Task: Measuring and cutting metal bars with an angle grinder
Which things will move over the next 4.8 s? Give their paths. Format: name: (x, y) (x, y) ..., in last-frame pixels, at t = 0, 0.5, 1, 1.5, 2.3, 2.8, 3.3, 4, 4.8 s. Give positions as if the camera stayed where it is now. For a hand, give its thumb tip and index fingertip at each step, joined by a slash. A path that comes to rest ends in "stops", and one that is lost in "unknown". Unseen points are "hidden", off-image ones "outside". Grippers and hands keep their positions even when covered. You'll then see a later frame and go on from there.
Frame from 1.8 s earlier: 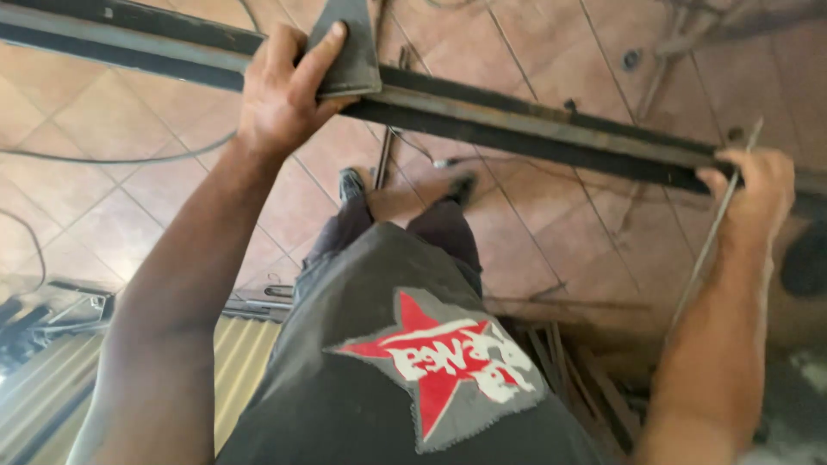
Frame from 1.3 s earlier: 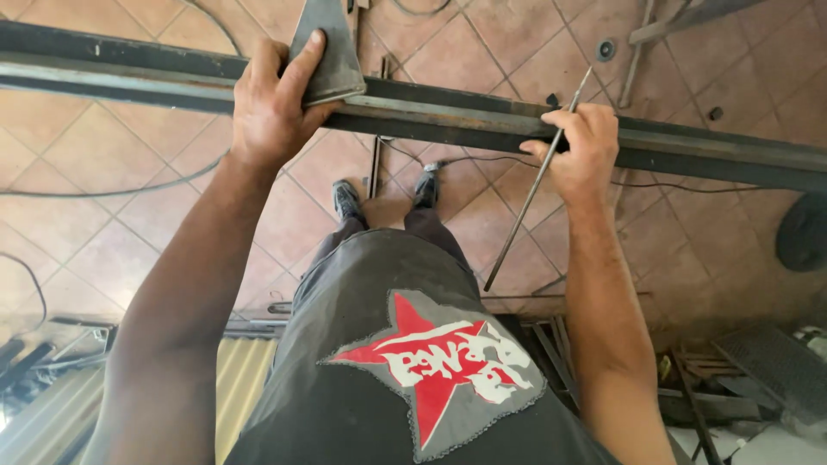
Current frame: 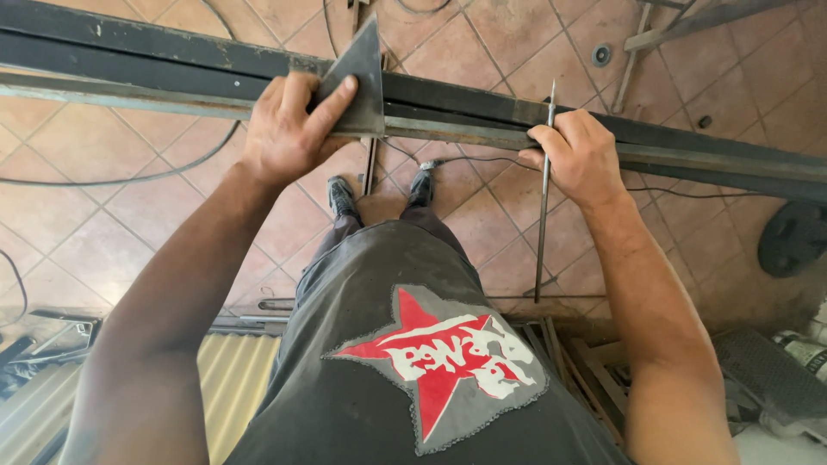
triangular metal square: (359, 90) (368, 89) (373, 87) (391, 91) (398, 90) stops
pointed metal scribe rod: (545, 191) (556, 194) (537, 176) (537, 173) (539, 173) (539, 175) (541, 174) (513, 250) (523, 261)
left hand: (362, 130)/(349, 79) (329, 109)/(360, 79) (350, 109)/(364, 82) (370, 133)/(386, 82) (383, 127)/(399, 87) (385, 134)/(400, 88) (383, 122)/(401, 88) (384, 120)/(399, 89) (385, 134)/(400, 89)
right hand: (514, 153)/(537, 133) (521, 133)/(534, 127) (526, 141)/(538, 127) (507, 143)/(538, 126) (506, 144)/(539, 128) (506, 144)/(539, 128) (513, 150)/(540, 127) (447, 155)/(441, 154) (457, 165)/(454, 159)

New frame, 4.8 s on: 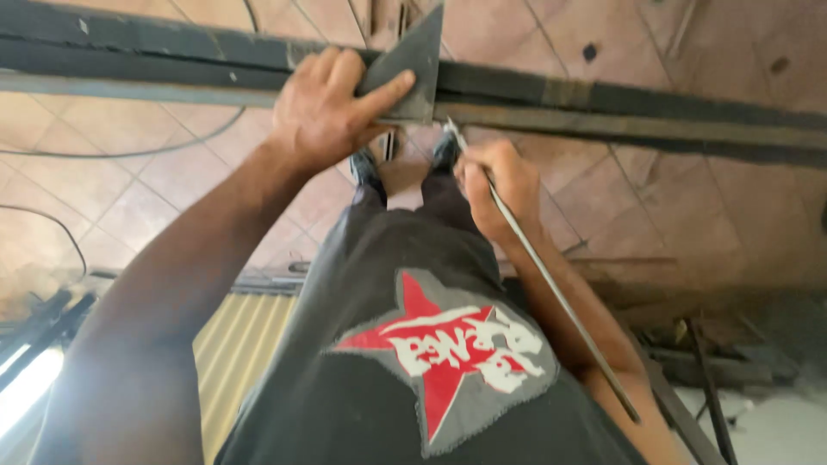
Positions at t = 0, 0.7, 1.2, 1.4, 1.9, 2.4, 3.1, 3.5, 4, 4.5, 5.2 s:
triangular metal square: (411, 75) (409, 70) (414, 69) (397, 58) (490, 130) (751, 346) outside outside outside outside outside
pointed metal scribe rod: (543, 271) (543, 280) (596, 203) (590, 209) (671, 233) (783, 323) outside outside outside outside outside
long thin rusty metal bar: (446, 112) (449, 104) (448, 85) (442, 84) (723, 88) stops
left hand: (395, 124)/(409, 77) (395, 114)/(408, 72) (385, 80)/(409, 64) (395, 107)/(393, 57) (469, 178)/(473, 150) (706, 338)/(698, 330) outside outside outside outside outside
right hand: (473, 164)/(471, 156) (453, 199)/(448, 191) (601, 125)/(598, 103) (599, 130)/(593, 116) (601, 245)/(576, 255) (719, 363)/(694, 348) outside outside outside outside outside

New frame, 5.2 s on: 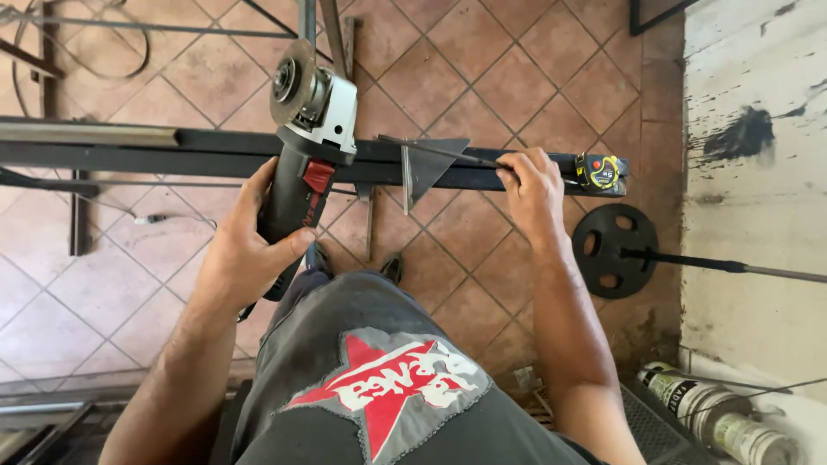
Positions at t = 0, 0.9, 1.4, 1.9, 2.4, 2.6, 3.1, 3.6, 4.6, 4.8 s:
triangular metal square: (426, 164) (364, 140) (356, 155) (356, 155) (356, 155) (356, 155) (356, 155) hidden hidden hidden
pointed metal scribe rod: (459, 155) (327, 148) (465, 175) (468, 175) hidden hidden hidden hidden hidden hidden
long thin rusty metal bar: (71, 133) (71, 133) (71, 133) (71, 133) (71, 133) (71, 133) (71, 133) (71, 133) outside outside
corded angle grinder: (308, 161) (273, 176) (278, 177) (297, 185) (325, 199) (333, 191) (335, 160) (320, 206) (222, 343) (212, 357)
left hand: (315, 234)/(276, 157) (283, 252)/(227, 180) (298, 245)/(263, 175) (307, 263)/(275, 191) (175, 313)/(150, 229) (74, 314)/(44, 226) outside outside outside outside
right hand: (498, 170)/(500, 162) (327, 163)/(342, 169) (480, 176)/(483, 171) (482, 178)/(482, 171) (274, 274)/(296, 194) (67, 259)/(82, 214) (58, 166)/(77, 138) outside/(26, 150) outside outside

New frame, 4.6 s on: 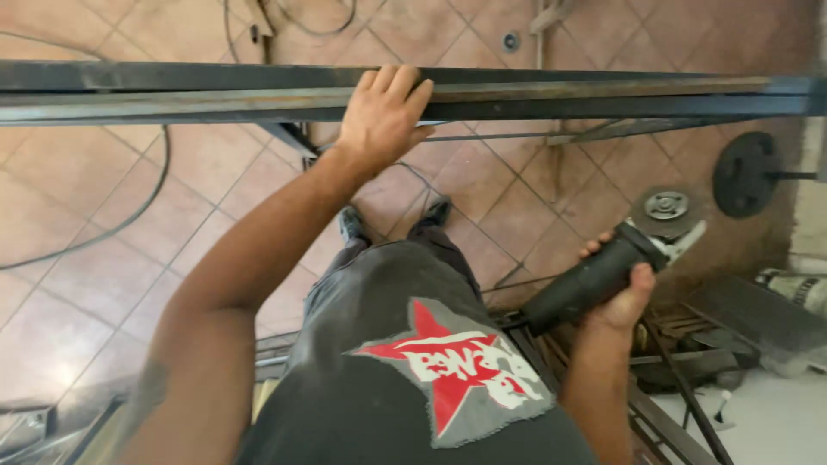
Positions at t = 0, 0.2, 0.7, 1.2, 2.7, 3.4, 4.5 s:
long thin rusty metal bar: (329, 97) (319, 101) (310, 102) (317, 105) (438, 105) (443, 105) (525, 116)
corded angle grinder: (612, 265) (612, 277) (611, 288) (602, 278) (678, 207) (676, 200) (620, 283)
left hand: (434, 131)/(428, 82) (422, 129)/(418, 69) (360, 127)/(340, 88) (336, 122)/(315, 97) (446, 109)/(437, 102) (456, 104)/(438, 97) (542, 117)/(524, 119)
right hand: (641, 270)/(617, 236) (640, 285)/(616, 253) (636, 292)/(615, 257) (626, 287)/(603, 254) (707, 206)/(669, 181) (695, 198)/(677, 171) (656, 284)/(618, 255)

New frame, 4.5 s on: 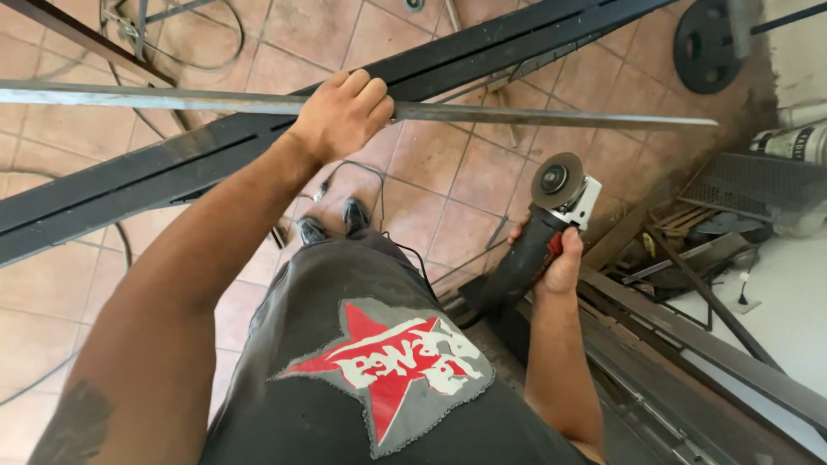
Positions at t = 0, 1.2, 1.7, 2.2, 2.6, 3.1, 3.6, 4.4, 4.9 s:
long thin rusty metal bar: (375, 110) (387, 94) (386, 108) stops
corded angle grinder: (540, 239) (501, 184) (502, 188) (502, 179) (503, 175) (502, 173) stops
left hand: (391, 105)/(376, 112) (409, 86)/(411, 86) (421, 102)/(423, 103) (422, 94)/(424, 95) (425, 94)/(426, 94) (425, 93)/(427, 95) (423, 94)/(425, 97) (424, 93)/(427, 93) (424, 98)/(430, 94)
right hand: (572, 231)/(534, 210) (516, 150)/(485, 165) (515, 155)/(487, 169) (517, 147)/(486, 163) (516, 142)/(486, 160) (516, 138)/(486, 158) (513, 137)/(483, 158) (516, 138)/(485, 157) (513, 132)/(483, 151)

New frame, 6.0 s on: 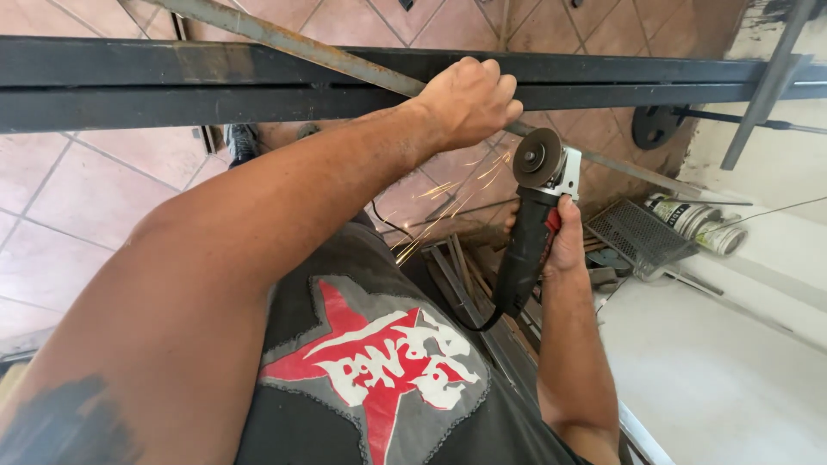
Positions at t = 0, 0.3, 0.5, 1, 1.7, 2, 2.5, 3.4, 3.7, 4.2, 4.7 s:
corded angle grinder: (536, 220) (539, 217) (540, 216) (541, 212) (539, 215) (542, 212) (542, 207) stops
right hand: (566, 199)/(521, 194) (569, 194)/(522, 190) (570, 193)/(522, 193) (574, 188)/(526, 186) (570, 188)/(522, 189) (573, 185)/(526, 186) (574, 181)/(526, 184) (577, 182)/(534, 180) (574, 178)/(531, 177) (571, 183)/(526, 182) (576, 179)/(529, 177)

